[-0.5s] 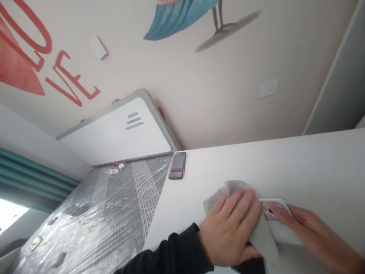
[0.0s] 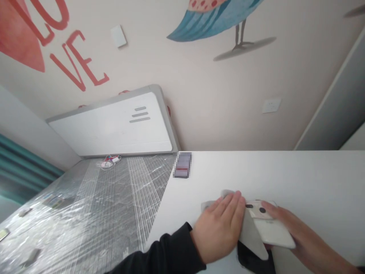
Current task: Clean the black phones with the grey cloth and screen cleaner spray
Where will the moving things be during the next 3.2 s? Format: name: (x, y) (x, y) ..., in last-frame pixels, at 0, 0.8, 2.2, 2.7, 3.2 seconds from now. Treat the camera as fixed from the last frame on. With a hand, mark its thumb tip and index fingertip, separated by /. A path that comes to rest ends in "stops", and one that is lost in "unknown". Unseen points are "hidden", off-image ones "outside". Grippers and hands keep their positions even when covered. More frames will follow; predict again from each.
grey cloth: (240, 221) (176, 242) hidden hidden (253, 235)
black-screened phone with white back: (254, 219) (218, 214) (222, 225) stops
left hand: (234, 221)/(242, 201) (176, 223)/(178, 224) unknown

